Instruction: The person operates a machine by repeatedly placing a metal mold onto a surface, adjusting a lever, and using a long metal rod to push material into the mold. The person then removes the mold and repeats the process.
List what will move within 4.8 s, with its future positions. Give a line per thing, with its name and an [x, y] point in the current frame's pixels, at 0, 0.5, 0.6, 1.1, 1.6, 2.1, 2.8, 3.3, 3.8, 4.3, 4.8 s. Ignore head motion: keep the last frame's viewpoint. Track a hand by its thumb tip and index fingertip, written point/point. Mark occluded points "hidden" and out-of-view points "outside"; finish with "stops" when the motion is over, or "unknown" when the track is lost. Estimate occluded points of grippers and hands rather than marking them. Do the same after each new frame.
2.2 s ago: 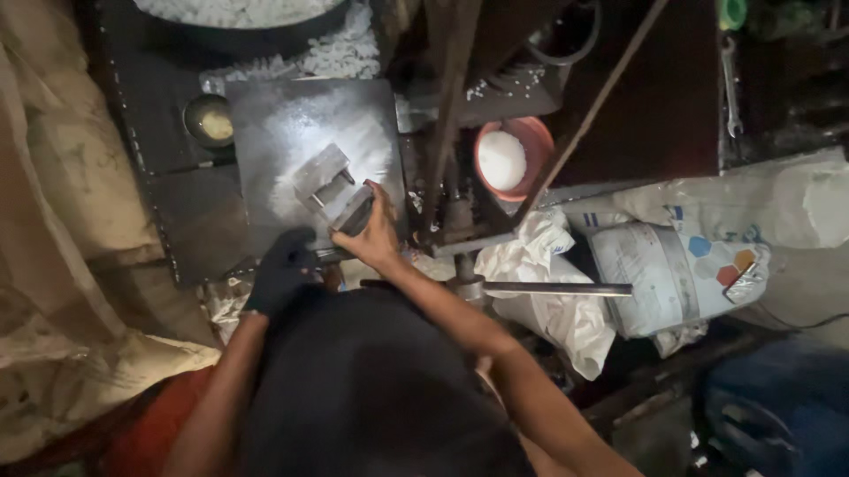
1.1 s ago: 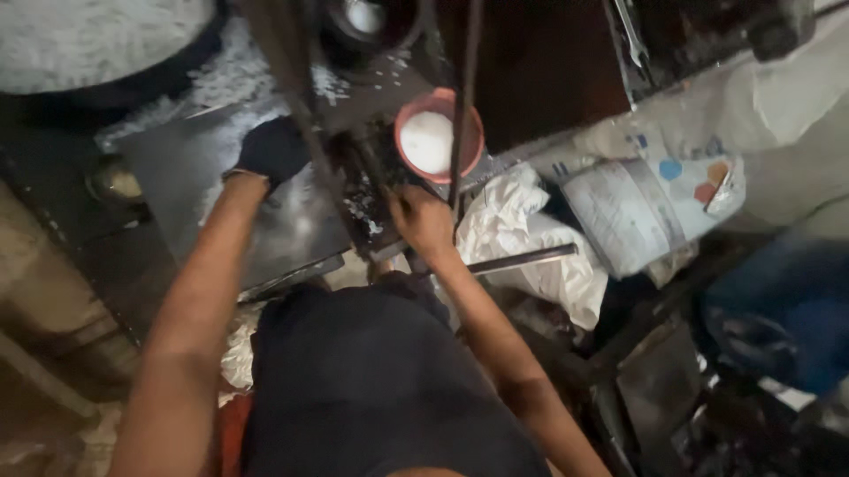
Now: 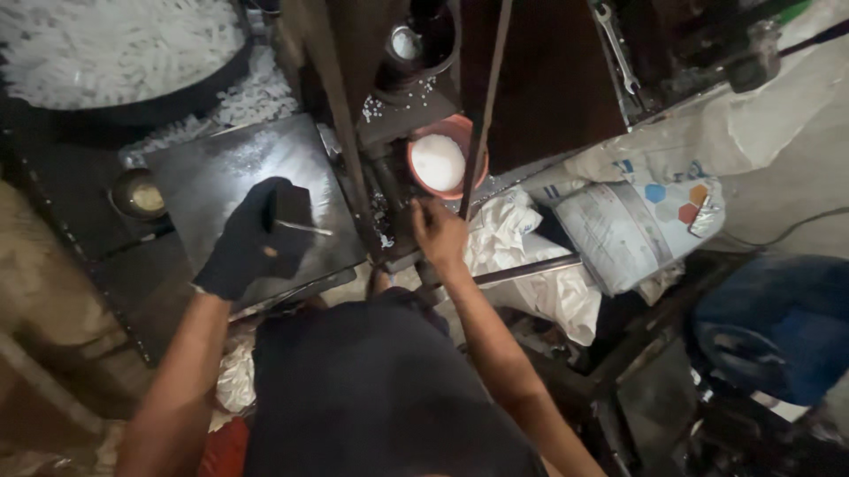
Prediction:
metal mold block with pins: [291, 212] [316, 216] [316, 218] [254, 234] [259, 226] [256, 231] stops
small white molded plastic piece: hidden hidden hidden hidden [286, 236] [314, 243] [182, 84] hidden hidden hidden hidden
left hand: [301, 243]/[286, 188] [326, 242]/[315, 189] [324, 240]/[317, 189] [241, 220]/[233, 193] [233, 203]/[238, 202] [216, 226]/[224, 220] [268, 276]/[214, 235] [260, 253]/[238, 240] [327, 279]/[329, 261] [342, 169]/[331, 162] [291, 266]/[274, 250]
right hand: [415, 204]/[420, 202] [406, 207]/[415, 209] [406, 209]/[412, 205] [331, 264]/[329, 256] [290, 234]/[288, 239] [324, 245]/[319, 251] [187, 94]/[181, 83] [252, 222]/[239, 219] [376, 236]/[378, 235] [412, 213]/[416, 211] [325, 268]/[325, 238]

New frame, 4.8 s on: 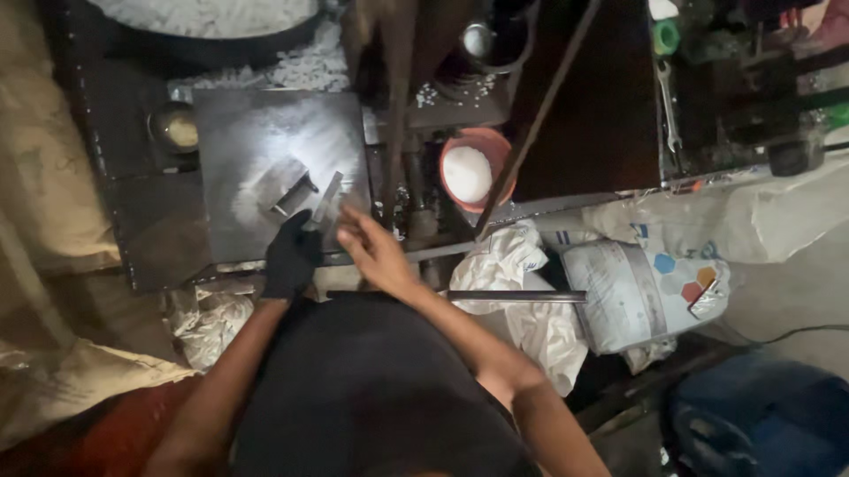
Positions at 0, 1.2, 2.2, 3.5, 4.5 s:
metal mold block with pins: [284, 188] [356, 131] hidden hidden [397, 147]
flat metal mold plate: [325, 201] [364, 140] hidden hidden hidden
left hand: [314, 231]/[302, 211] [357, 162]/[340, 117] [399, 131]/[393, 110] [324, 319]/[329, 310] [420, 218]/[427, 211]
right hand: [347, 241]/[354, 213] [442, 201]/[447, 205] [445, 197]/[449, 197] [594, 256]/[573, 257] [829, 214]/outside

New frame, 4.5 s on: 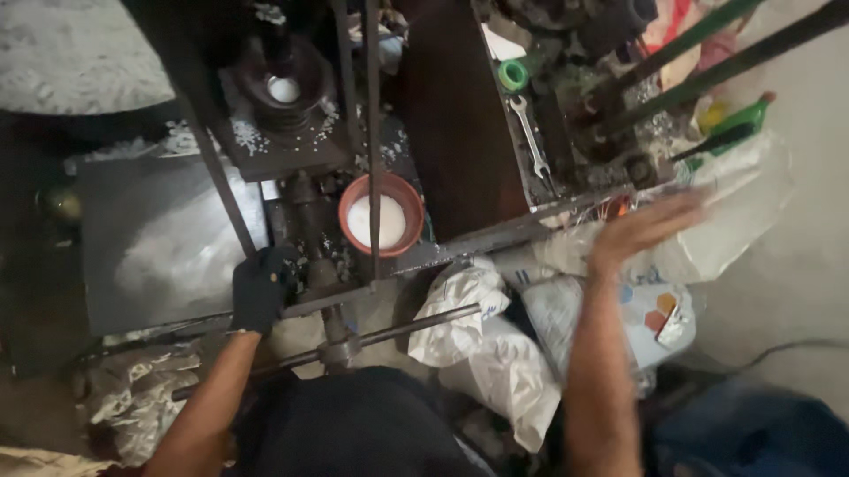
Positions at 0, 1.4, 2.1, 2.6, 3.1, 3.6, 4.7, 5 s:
long metal T-bar screw handle: [340, 350] [340, 350] [340, 350] [340, 350] [340, 350] [340, 350] [332, 346] [329, 331]
black control lever: [712, 142] [692, 122] [689, 133] [697, 134] [688, 151] [686, 181] [691, 120] [691, 120]
left hand: [278, 256]/[289, 250] [275, 253]/[289, 261] [277, 254]/[290, 270] [277, 255]/[286, 259] [276, 254]/[291, 252] [264, 322]/[253, 307] [237, 369]/[234, 368] [257, 351]/[262, 352]
right hand: [679, 200]/[712, 195] [695, 54]/[687, 73] [691, 55]/[688, 46] [691, 64]/[686, 76] [673, 103]/[680, 118] [719, 158]/[707, 175] [495, 288]/[478, 305] [267, 386]/[269, 393]

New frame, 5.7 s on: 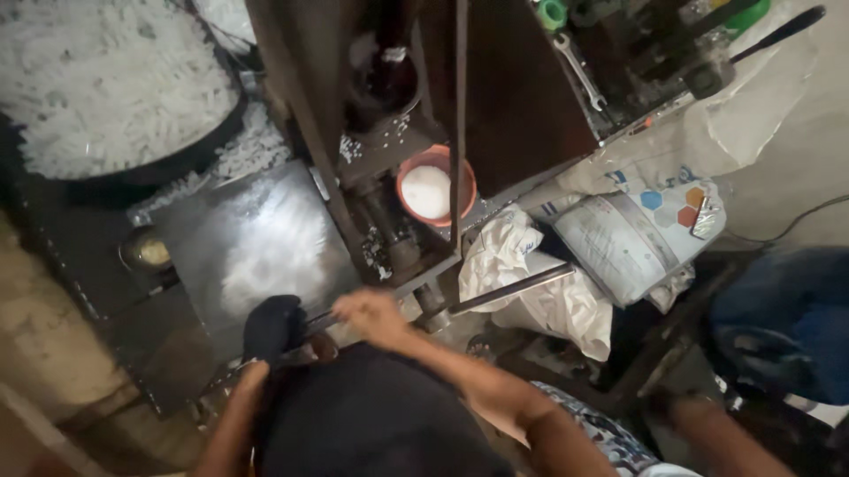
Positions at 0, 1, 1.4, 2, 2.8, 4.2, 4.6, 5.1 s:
metal mold block with pins: hidden [303, 176] [256, 249] [262, 254] [262, 254] [290, 264] [308, 251] [314, 256]
flat metal mold plate: hidden [311, 184] [271, 254] [291, 271] [324, 194] hidden hidden hidden
left hand: [294, 307]/[297, 298] [315, 192]/[290, 174] [257, 276]/[225, 264] [260, 333]/[255, 319] [335, 202]/[323, 187] [270, 247]/[285, 235] [321, 276]/[303, 230] [317, 281]/[308, 233]
right hand: [348, 307]/[348, 315] [389, 167]/[386, 164] [342, 287]/[338, 277] [278, 296]/[299, 231] [407, 242]/[409, 237] stops

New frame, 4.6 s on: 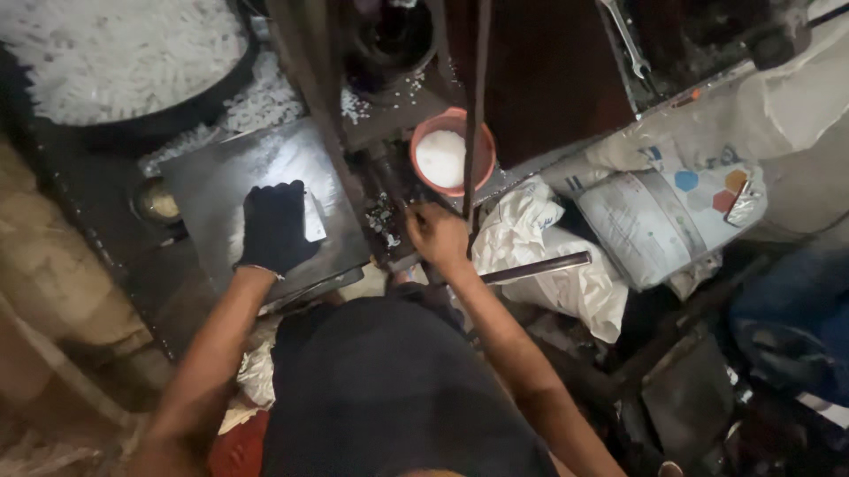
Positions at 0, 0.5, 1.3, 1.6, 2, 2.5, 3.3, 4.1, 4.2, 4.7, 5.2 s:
metal mold block with pins: [306, 216] [314, 221] [262, 221] [266, 219] [255, 226] [255, 226] [260, 228] [262, 230] [262, 230] [262, 230] [274, 216]
flat metal mold plate: hidden hidden hidden hidden hidden hidden hidden [338, 161] [332, 181] [305, 243] [280, 226]
small white molded plastic piece: hidden hidden [281, 227] [295, 234] [316, 220] [210, 70] hidden hidden hidden hidden hidden
left hand: [319, 242]/[302, 193] [316, 247]/[308, 197] [236, 206]/[236, 199] [248, 202]/[236, 196] [225, 234]/[217, 231] [270, 272]/[218, 236] [275, 258]/[260, 253] [346, 169]/[335, 158] [341, 184]/[330, 173] [260, 272]/[243, 261] [283, 240]/[245, 216]
right hand: [408, 212]/[411, 206] [410, 215]/[413, 208] [281, 226]/[284, 229] [310, 232]/[307, 234] [328, 220]/[325, 223] [213, 77]/[208, 71] [272, 239]/[252, 226] [408, 203]/[416, 205] [404, 211]/[410, 211] [301, 246]/[320, 206] [302, 236]/[303, 222]

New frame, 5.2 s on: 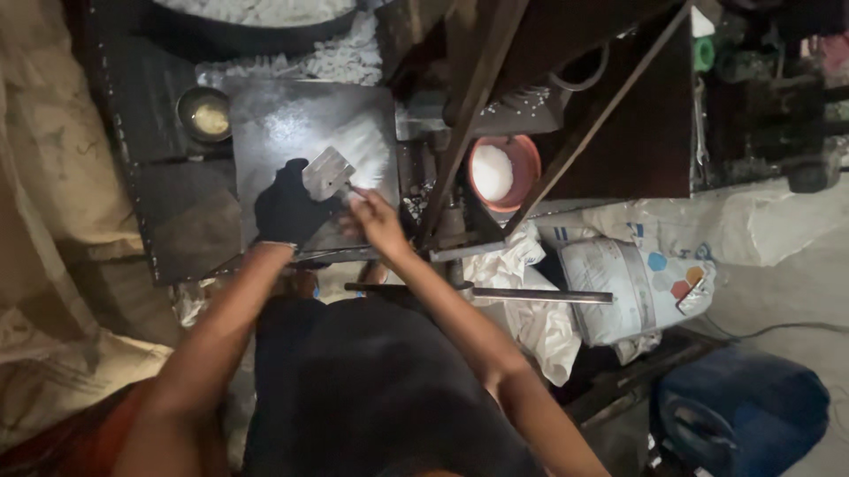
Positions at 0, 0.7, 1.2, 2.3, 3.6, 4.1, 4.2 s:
metal mold block with pins: [325, 172] [402, 109] [407, 118] [403, 131] stops
flat metal mold plate: [337, 184] [410, 117] hidden hidden hidden hidden hidden
long metal T-bar screw handle: [460, 291] [460, 291] [460, 291] [434, 297] [453, 300] stops
left hand: [336, 199]/[306, 162] [405, 135]/[385, 94] [425, 125]/[412, 103] [363, 255]/[372, 245] [467, 222]/[466, 216] [452, 216]/[450, 213] [456, 216]/[456, 217]
right hand: [352, 201]/[353, 188] [466, 200]/[468, 207] [468, 200]/[469, 204] [435, 279]/[442, 275] [653, 242]/[637, 242] outside outside

